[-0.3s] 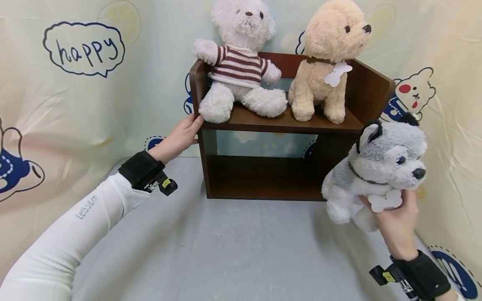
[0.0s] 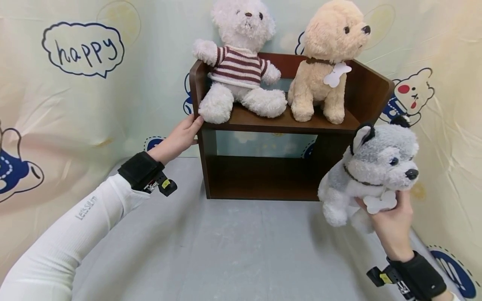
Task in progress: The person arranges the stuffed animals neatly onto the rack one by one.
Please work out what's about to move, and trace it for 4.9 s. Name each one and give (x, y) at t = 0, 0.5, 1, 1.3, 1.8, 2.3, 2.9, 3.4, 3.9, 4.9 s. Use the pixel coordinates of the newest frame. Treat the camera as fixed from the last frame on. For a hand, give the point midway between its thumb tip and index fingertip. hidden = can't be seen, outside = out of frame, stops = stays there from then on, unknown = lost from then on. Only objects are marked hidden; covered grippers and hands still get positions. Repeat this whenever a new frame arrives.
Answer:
gray and white plush husky: (369, 174) (359, 175) (348, 176) (340, 177) (324, 175) (308, 170) (296, 167) (289, 165) (282, 162) (274, 156)
right hand: (367, 186) (355, 187) (345, 187) (336, 188) (321, 187) (306, 179) (295, 174) (288, 171) (281, 167) (275, 157)

